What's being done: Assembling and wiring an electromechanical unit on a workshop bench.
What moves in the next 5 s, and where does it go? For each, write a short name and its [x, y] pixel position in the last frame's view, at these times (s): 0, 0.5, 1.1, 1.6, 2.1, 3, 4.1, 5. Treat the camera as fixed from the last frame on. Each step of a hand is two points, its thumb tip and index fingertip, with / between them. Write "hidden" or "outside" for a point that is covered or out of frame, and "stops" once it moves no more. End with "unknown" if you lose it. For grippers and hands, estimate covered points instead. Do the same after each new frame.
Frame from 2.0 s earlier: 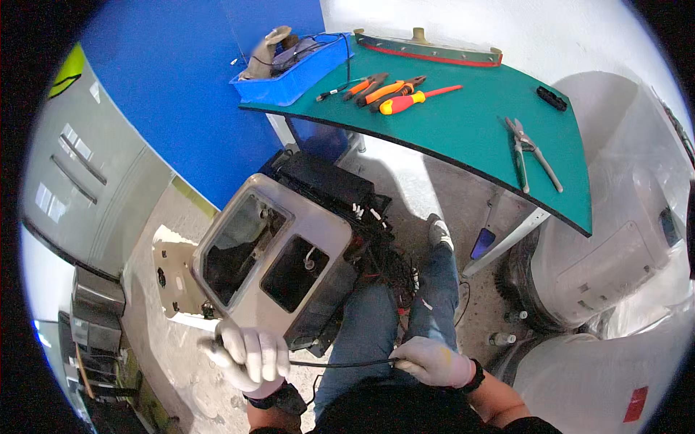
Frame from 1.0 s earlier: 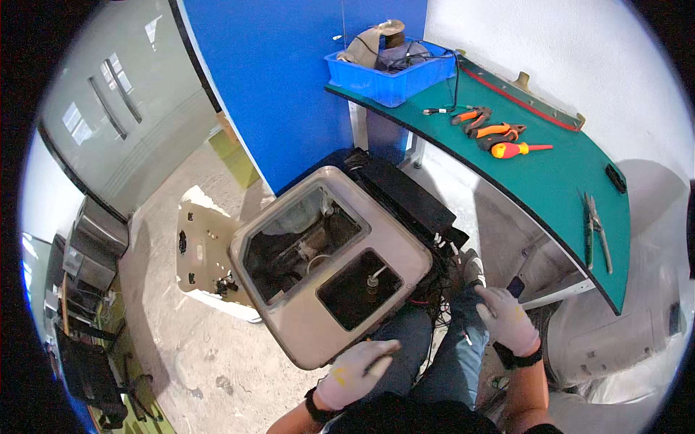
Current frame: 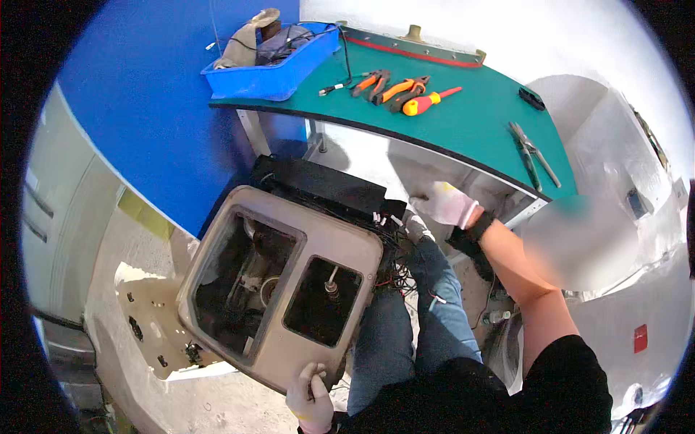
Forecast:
left hand: [312, 378]/[314, 364] [306, 374]/[307, 359] [310, 378]/[311, 364] [415, 209]/[419, 194] [380, 217]/[380, 210] [386, 218]/[383, 214] stops
right hand: [412, 204]/[413, 201] [394, 224]/[394, 217] [397, 224]/[393, 222] [390, 227]/[390, 221] [391, 229]/[389, 226] [397, 226]/[387, 233] [395, 226]/[391, 223] [396, 226]/[393, 223]

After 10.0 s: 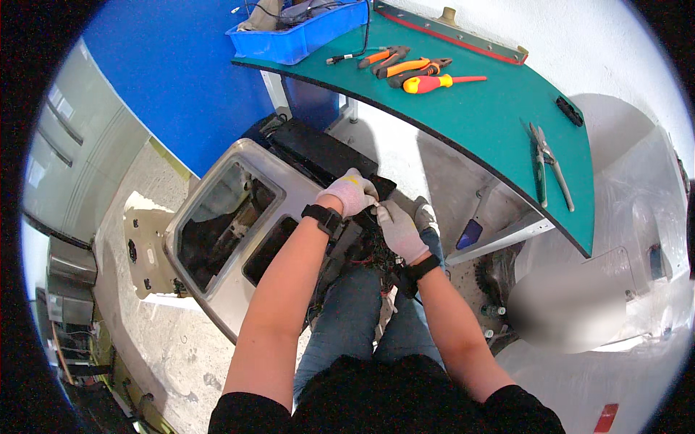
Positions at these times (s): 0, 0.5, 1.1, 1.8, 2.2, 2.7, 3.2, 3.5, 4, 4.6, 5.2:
right hand: [380, 209]/[378, 209] [380, 207]/[380, 206] [380, 208]/[375, 212] [387, 207]/[376, 215] [387, 201]/[378, 208] [385, 201]/[380, 196] [381, 200]/[383, 195] [377, 203]/[384, 203] [382, 204]/[385, 198] [376, 207]/[383, 207] [383, 207]/[384, 206]

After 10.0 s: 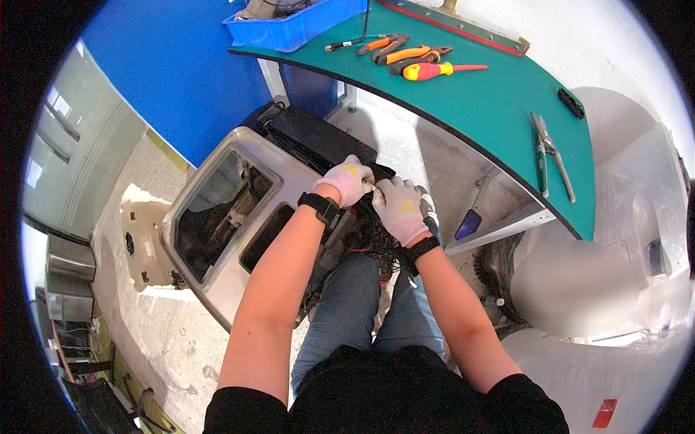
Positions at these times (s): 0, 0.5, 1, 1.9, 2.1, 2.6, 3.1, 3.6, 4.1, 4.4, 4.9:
black cable with small white plug: [374, 188] [376, 188] [374, 190] [418, 287] [422, 296] [417, 298] [413, 300] [409, 300] [406, 300] [406, 303] [401, 305]
left hand: [371, 187]/[368, 181] [373, 190]/[369, 183] [373, 190]/[369, 184] [378, 171]/[375, 163] [399, 174]/[394, 162] outside outside outside unknown
right hand: [377, 191]/[382, 189] [379, 193]/[381, 189] [380, 194]/[382, 195] [419, 289]/[415, 290] [422, 298]/[419, 298] [422, 297]/[416, 297] [414, 297]/[408, 299] [406, 299]/[405, 300] [410, 301]/[405, 299] [407, 306]/[403, 303] [400, 311]/[396, 307]

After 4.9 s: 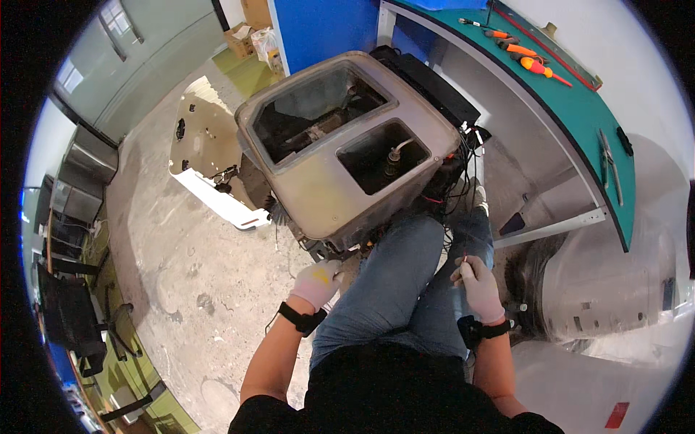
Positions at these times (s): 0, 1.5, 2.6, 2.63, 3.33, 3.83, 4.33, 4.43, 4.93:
black cable with small white plug: [465, 259] [483, 265] [489, 263] [488, 263] [511, 261] [486, 263] [499, 200] [500, 231] [500, 231]
left hand: [343, 275]/[337, 266] [361, 235]/[366, 241] [355, 240]/[359, 246] [354, 240]/[359, 246] [358, 254]/[362, 260] [359, 267]/[365, 261] [390, 248]/[397, 242] [391, 243]/[398, 236] [406, 228]/[416, 226]
right hand: [464, 264]/[458, 261] [483, 265]/[472, 268] [481, 275]/[476, 275] [480, 276]/[476, 275] [497, 268]/[492, 267] [471, 271]/[474, 270] [486, 221]/[484, 213] [491, 196]/[488, 187] [469, 152]/[474, 146]

